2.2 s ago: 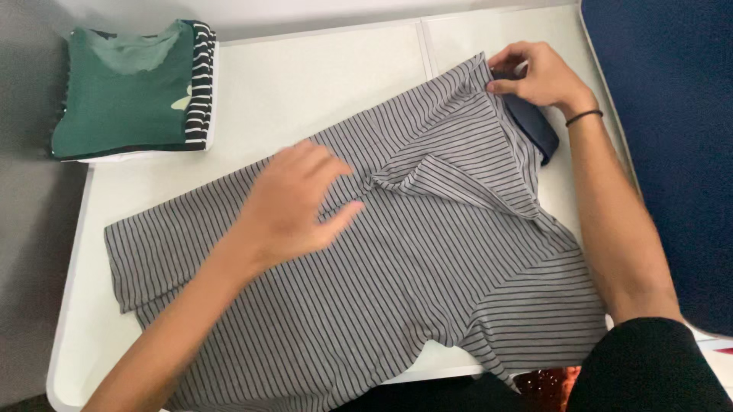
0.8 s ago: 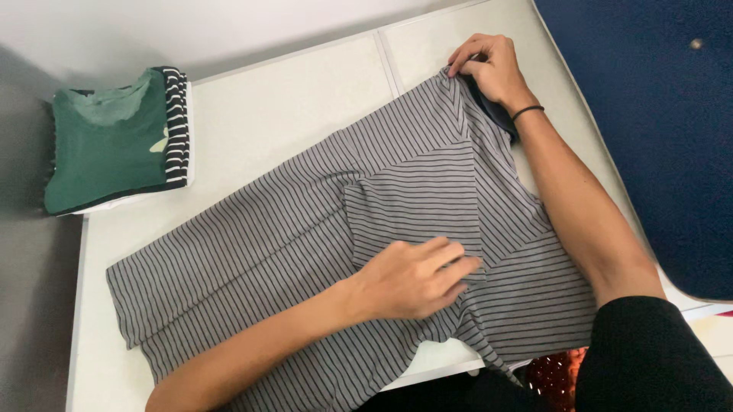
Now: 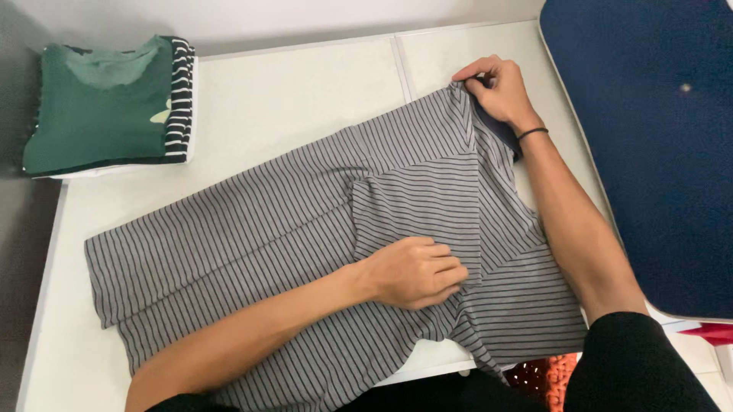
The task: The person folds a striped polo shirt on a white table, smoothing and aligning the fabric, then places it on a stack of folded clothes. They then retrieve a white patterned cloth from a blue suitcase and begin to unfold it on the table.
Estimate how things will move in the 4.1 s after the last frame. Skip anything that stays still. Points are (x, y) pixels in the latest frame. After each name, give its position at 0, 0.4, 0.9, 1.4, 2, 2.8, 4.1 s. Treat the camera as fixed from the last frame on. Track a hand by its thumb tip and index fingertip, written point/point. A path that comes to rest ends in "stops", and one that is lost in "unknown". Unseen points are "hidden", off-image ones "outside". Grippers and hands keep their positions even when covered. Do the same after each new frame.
gray striped polo shirt: (346, 243) (348, 252) (348, 247) (351, 249) (342, 260) (348, 255) (355, 251)
left hand: (455, 293)/(459, 276) (386, 200)/(385, 186) (363, 216)/(358, 211) (304, 231)/(286, 215) (264, 254)/(260, 248) (159, 300)/(157, 290) (117, 326)/(121, 310)
right hand: (467, 83)/(458, 77) (439, 96)/(451, 93) (452, 77)/(462, 78) (379, 117)/(386, 106) (344, 216)/(362, 201) (342, 141)/(343, 127) (374, 201)/(369, 196)

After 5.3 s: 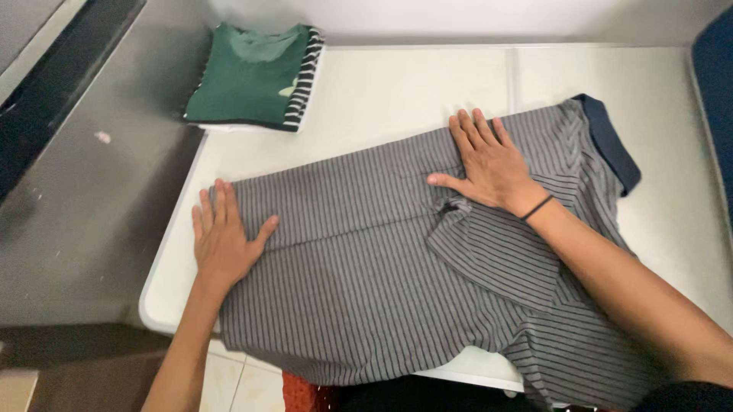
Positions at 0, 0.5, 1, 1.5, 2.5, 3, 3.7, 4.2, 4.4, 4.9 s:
left hand: (276, 222)/(222, 183) (274, 213)/(224, 178) (412, 189)/(401, 138) (378, 203)/(369, 159) (545, 221)/(536, 159) (579, 324)/(580, 240) (461, 139)/(467, 143) (454, 165)/(453, 148) (445, 162)/(452, 150) (422, 143)/(428, 134)
right hand: (431, 183)/(455, 119) (512, 124)/(565, 90) (511, 122)/(560, 84) (509, 123)/(555, 88) (530, 122)/(586, 91) (551, 115)/(583, 85) (579, 109)/(557, 133) (603, 77)/(575, 103) (599, 97)/(578, 102) (563, 141)/(556, 129)

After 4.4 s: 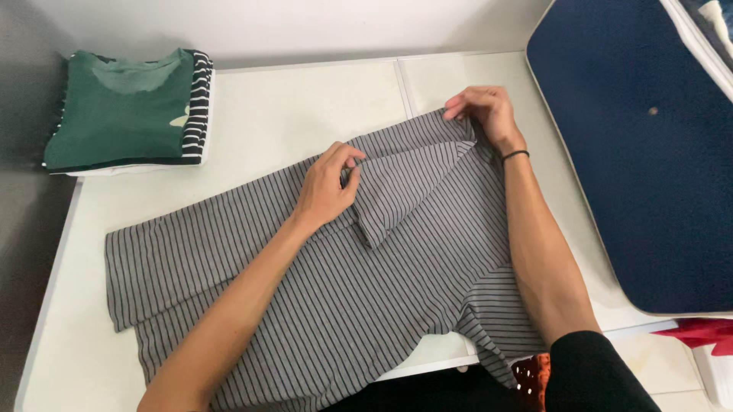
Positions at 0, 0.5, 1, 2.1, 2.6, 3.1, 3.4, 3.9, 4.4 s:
left hand: (356, 171)/(360, 159) (332, 157)/(335, 148) (327, 158)/(341, 153) (358, 205)/(360, 194) (396, 237)/(391, 230) (404, 242)/(373, 226) (398, 232)/(388, 229) (398, 242)/(383, 233) (373, 211)/(355, 183)
right hand: (469, 97)/(454, 103) (451, 137)/(443, 128) (437, 114)/(436, 105) (433, 118)/(434, 114) (439, 115)/(437, 114) (438, 111)/(438, 110) (438, 109)/(440, 111) (457, 111)/(449, 104) (452, 110)/(449, 108)

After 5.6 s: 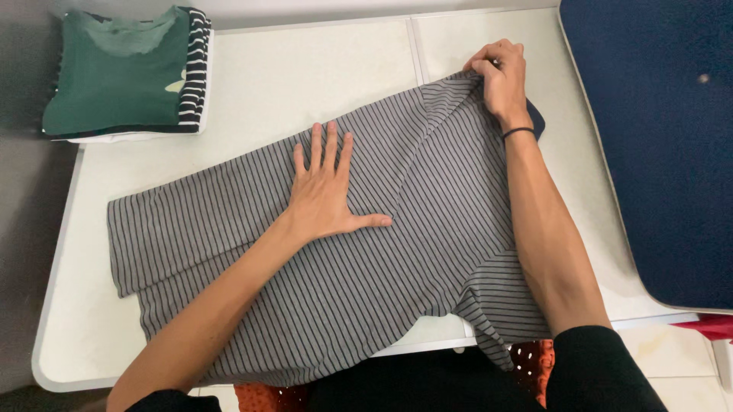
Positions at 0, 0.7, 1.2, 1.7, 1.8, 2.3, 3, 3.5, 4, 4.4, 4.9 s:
left hand: (386, 227)/(343, 138) (384, 213)/(384, 204) (383, 200)/(378, 181) (390, 221)/(340, 132) (390, 224)/(339, 133) (388, 222)/(335, 132) (387, 220)/(337, 131) (389, 217)/(337, 130) (391, 219)/(339, 131) (388, 217)/(339, 132) (258, 205)/(205, 166)
right hand: (477, 65)/(470, 69) (475, 77)/(468, 64) (449, 63)/(448, 52) (375, 164)/(404, 105) (384, 147)/(418, 92) (424, 99)/(478, 54) (422, 103)/(460, 62) (356, 178)/(361, 114) (437, 94)/(478, 59) (361, 170)/(360, 116) (357, 172)/(351, 120)

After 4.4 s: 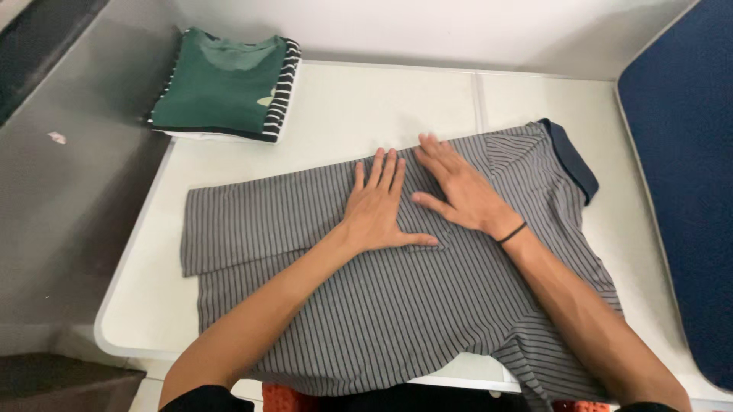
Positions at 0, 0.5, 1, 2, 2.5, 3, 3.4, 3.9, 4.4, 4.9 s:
left hand: (430, 247)/(396, 161) (311, 216)/(271, 173) (189, 197)/(170, 186) (294, 203)/(272, 168) (218, 225)/(182, 191) (435, 214)/(416, 156) (439, 221)/(416, 164) stops
right hand: (414, 198)/(420, 150) (409, 200)/(411, 153) (410, 201)/(413, 154) (410, 202)/(414, 154) (408, 201)/(413, 156) (413, 200)/(425, 152) (439, 177)/(469, 134) (495, 141)/(545, 102) (440, 185)/(463, 136) (467, 151)/(505, 110)

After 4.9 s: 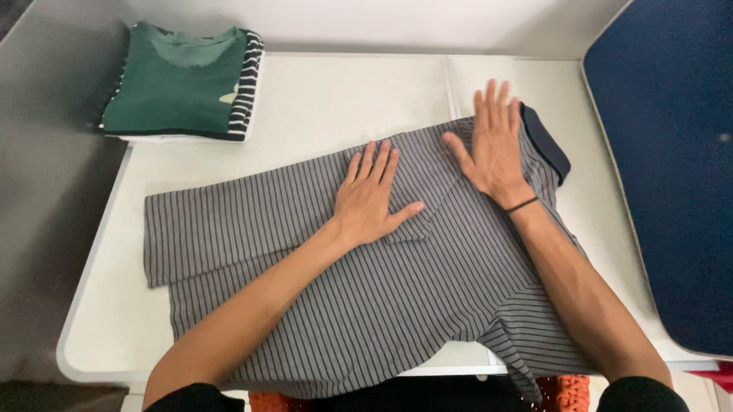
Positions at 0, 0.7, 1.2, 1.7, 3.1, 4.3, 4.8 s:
gray striped polo shirt: (389, 247) (389, 247) (389, 247) (389, 247) (380, 197) stops
left hand: (420, 207)/(390, 150) (299, 215)/(262, 169) (229, 238)/(221, 213) (332, 403)/(315, 336) (186, 212)/(191, 190) (256, 256)/(236, 216) (509, 186)/(539, 178)
right hand: (444, 137)/(480, 93) (391, 189)/(392, 144) (421, 186)/(419, 161) (506, 325)/(491, 260) (510, 108)/(519, 99) (532, 251)/(540, 201) (568, 210)/(564, 193)

